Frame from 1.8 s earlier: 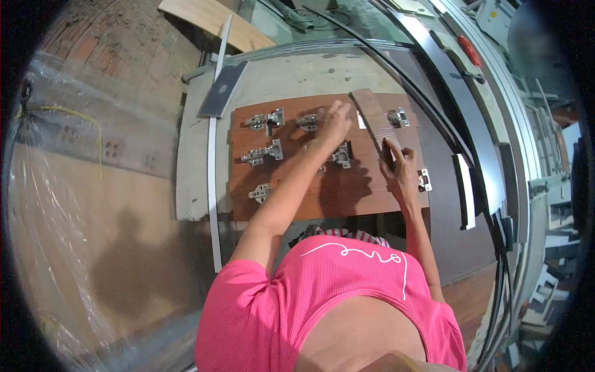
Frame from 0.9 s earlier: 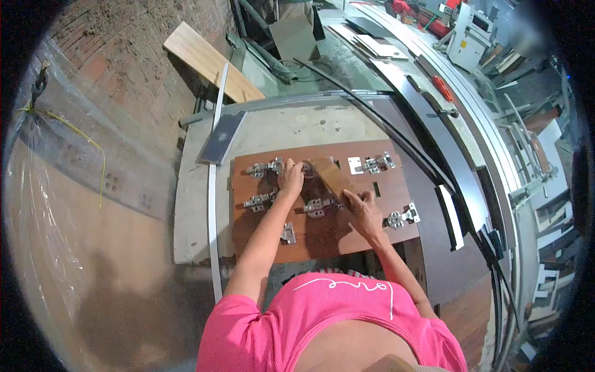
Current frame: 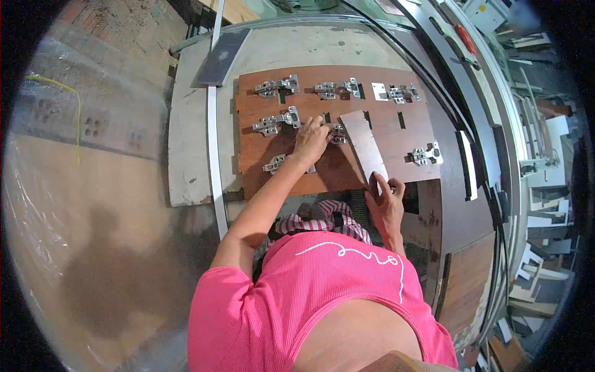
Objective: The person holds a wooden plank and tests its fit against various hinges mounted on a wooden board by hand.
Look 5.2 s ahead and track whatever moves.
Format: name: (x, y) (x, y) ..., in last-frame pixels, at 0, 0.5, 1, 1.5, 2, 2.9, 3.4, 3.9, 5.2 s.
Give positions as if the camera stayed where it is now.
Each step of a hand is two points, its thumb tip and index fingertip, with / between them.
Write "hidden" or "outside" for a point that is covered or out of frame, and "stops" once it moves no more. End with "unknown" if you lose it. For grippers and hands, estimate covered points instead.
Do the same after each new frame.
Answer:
small brown wooden plank: (365, 151) (366, 147) (289, 87) (286, 93) (288, 98) (308, 133) (306, 138) (310, 141) (308, 180)
left hand: (328, 135)/(329, 126) (327, 138)/(328, 130) (256, 93)/(253, 87) (252, 95)/(251, 88) (252, 97)/(252, 87) (262, 133)/(261, 121) (261, 133)/(259, 124) (261, 134)/(259, 124) (266, 173)/(263, 165)
right hand: (368, 196)/(377, 174) (371, 190)/(379, 169) (305, 124)/(306, 103) (298, 123)/(298, 103) (300, 129)/(299, 109) (323, 173)/(324, 151) (322, 176)/(323, 154) (325, 178)/(327, 156) (337, 216)/(331, 195)

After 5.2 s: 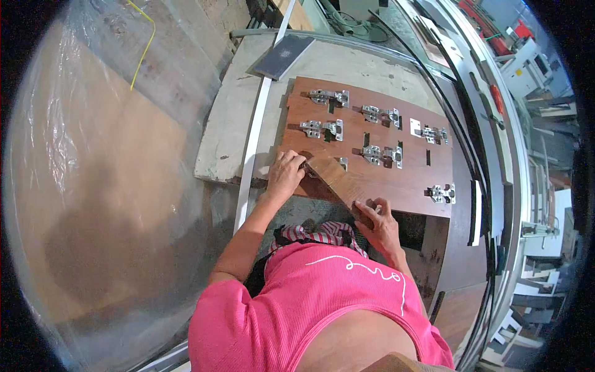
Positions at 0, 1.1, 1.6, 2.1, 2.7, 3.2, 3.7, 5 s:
small brown wooden plank: (342, 185) (385, 171) (371, 167) (354, 123) (351, 103) (344, 103) (343, 104) (403, 128)
left hand: (303, 169)/(303, 161) (314, 168)/(309, 157) (316, 159)/(314, 147) (313, 174)/(309, 157) (311, 109)/(303, 91) (312, 105)/(308, 81) (314, 106)/(312, 81) (316, 106)/(315, 86)
right hand: (359, 225)/(360, 204) (353, 159)/(347, 142) (326, 152)/(316, 137) (373, 158)/(374, 137) (364, 131)/(369, 112) (352, 135)/(358, 117) (350, 137)/(356, 118) (403, 159)/(411, 146)

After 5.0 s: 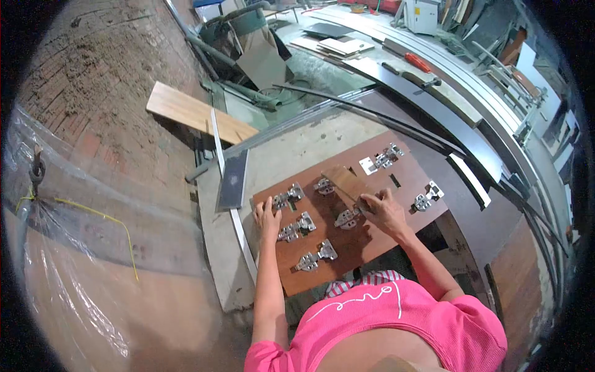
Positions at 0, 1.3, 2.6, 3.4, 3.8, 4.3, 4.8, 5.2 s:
small brown wooden plank: (350, 187) (409, 165) (440, 211) (413, 210) (371, 223) (366, 222) (342, 194) (339, 190)
left hand: (280, 212)/(269, 197) (293, 232)/(276, 226) (297, 229)/(283, 225) (296, 229)/(279, 225) (321, 233)/(304, 223) (322, 240)/(303, 232) stops
right hand: (365, 212)/(366, 196) (417, 192)/(419, 178) (448, 243)/(451, 225) (430, 243)/(431, 225) (395, 247)/(388, 231) (391, 247)/(385, 231) (365, 215)/(357, 199) (362, 215)/(355, 199)

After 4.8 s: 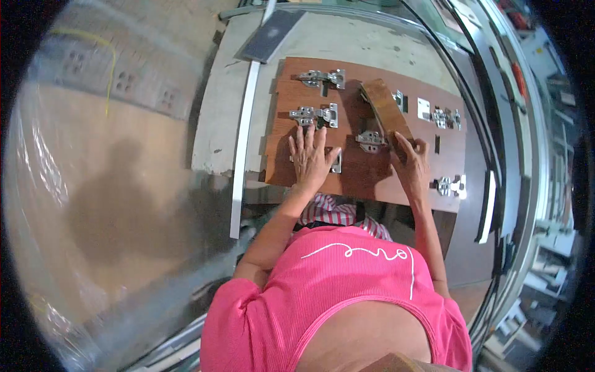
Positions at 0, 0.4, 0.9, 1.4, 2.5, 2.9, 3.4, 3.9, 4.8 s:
small brown wooden plank: (389, 116) (388, 110) (333, 88) (322, 90) (327, 132) (337, 142) (335, 173) (332, 163) (328, 129)
left hand: (336, 149)/(320, 127) (336, 151)/(320, 127) (300, 123)/(297, 105) (300, 125)/(296, 106) (292, 120)/(288, 108) (292, 146)/(287, 126) (290, 165)/(288, 152) (290, 163)/(286, 144) (295, 121)/(295, 107)
right hand: (395, 155)/(400, 134) (393, 153)/(398, 132) (348, 132)/(349, 107) (334, 130)/(337, 108) (343, 175)/(341, 153) (351, 189)/(353, 164) (356, 217)/(352, 193) (354, 210)/(353, 187) (343, 172)/(345, 150)

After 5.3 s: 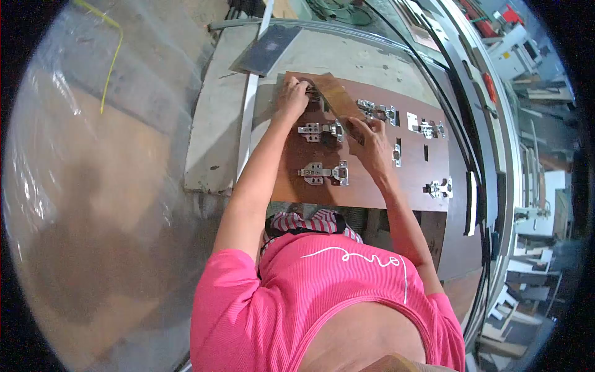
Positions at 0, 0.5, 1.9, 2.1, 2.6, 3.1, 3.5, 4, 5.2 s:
small brown wooden plank: (341, 105) (372, 119) (401, 163) (391, 171) (440, 193) (440, 208) (441, 158) (434, 149) (395, 167)
right hand: (352, 138)/(355, 118) (375, 156)/(384, 138) (402, 205)/(410, 188) (392, 211)/(401, 194) (423, 224)/(437, 215) (422, 232)/(436, 226) (429, 183)/(439, 174) (424, 176)/(433, 167) (394, 206)/(402, 188)

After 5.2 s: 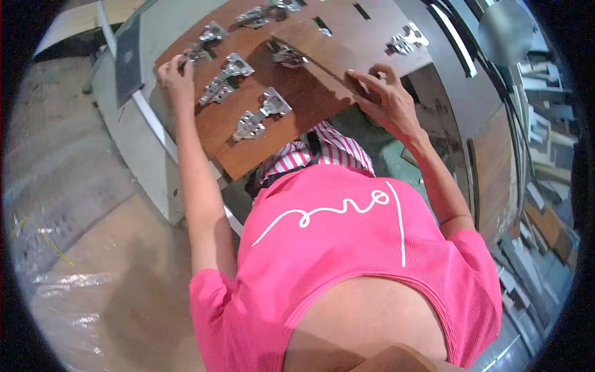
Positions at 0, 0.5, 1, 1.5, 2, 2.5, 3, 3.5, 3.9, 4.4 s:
small brown wooden plank: (324, 56) outside (274, 13) (225, 36) (215, 51) (242, 76) (249, 83) (286, 108) (283, 127) (324, 110)
left hand: (190, 63)/(181, 56) (385, 219)/(417, 181) (395, 304)/(399, 284) (407, 306)/(411, 284) (210, 99)/(192, 82) (207, 107)/(196, 99) (207, 109)/(197, 101) (237, 141)/(226, 128) (240, 145)/(231, 134) (246, 144)/(236, 132)
right hand: (356, 100)/(351, 74) (342, 34)/(338, 10) (313, 46)/(305, 19) (271, 60)/(256, 37) (254, 71)/(240, 50) (296, 105)/(277, 81) (303, 110)/(282, 89) (341, 138)/(323, 120) (340, 154)/(326, 139) (355, 148)/(350, 127)

